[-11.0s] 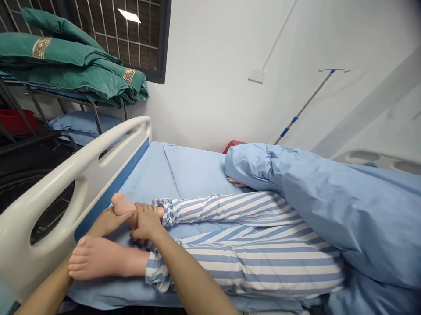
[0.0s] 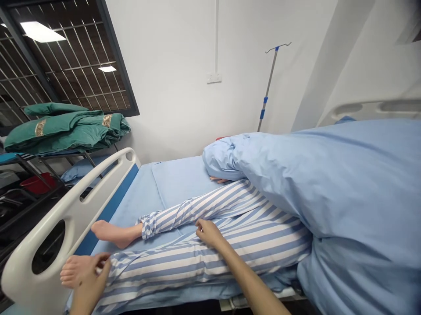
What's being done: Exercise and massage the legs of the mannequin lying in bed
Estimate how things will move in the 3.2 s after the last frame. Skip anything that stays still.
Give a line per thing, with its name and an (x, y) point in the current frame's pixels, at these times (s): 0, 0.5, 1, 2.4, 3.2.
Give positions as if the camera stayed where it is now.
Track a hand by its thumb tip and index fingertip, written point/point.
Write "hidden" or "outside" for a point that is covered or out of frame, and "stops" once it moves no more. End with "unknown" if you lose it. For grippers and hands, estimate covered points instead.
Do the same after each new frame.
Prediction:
blue and white striped pajama trousers: (220, 234) (222, 233) (220, 232) (204, 228) (203, 227)
left hand: (117, 251)/(118, 249) (137, 233)/(135, 232) (126, 235)/(126, 232) (142, 214)/(142, 219) (148, 216)/(149, 217)
right hand: (199, 229)/(195, 225) (199, 233)/(195, 228) (198, 234)/(194, 228) (148, 210)/(151, 217) (143, 210)/(147, 215)

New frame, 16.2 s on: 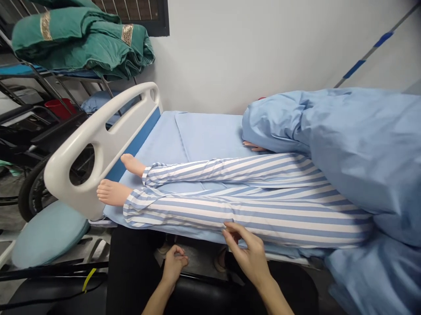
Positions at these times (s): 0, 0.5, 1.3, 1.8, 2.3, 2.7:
left hand: (187, 260)/(182, 255) (188, 255)/(180, 254) (178, 254)/(179, 263) (175, 231)/(173, 242) (176, 156)/(180, 158) (184, 151)/(188, 153)
right hand: (227, 234)/(225, 227) (222, 242)/(219, 237) (211, 221)/(205, 219) (182, 177)/(179, 180) (186, 153)/(182, 154) (192, 152)/(190, 156)

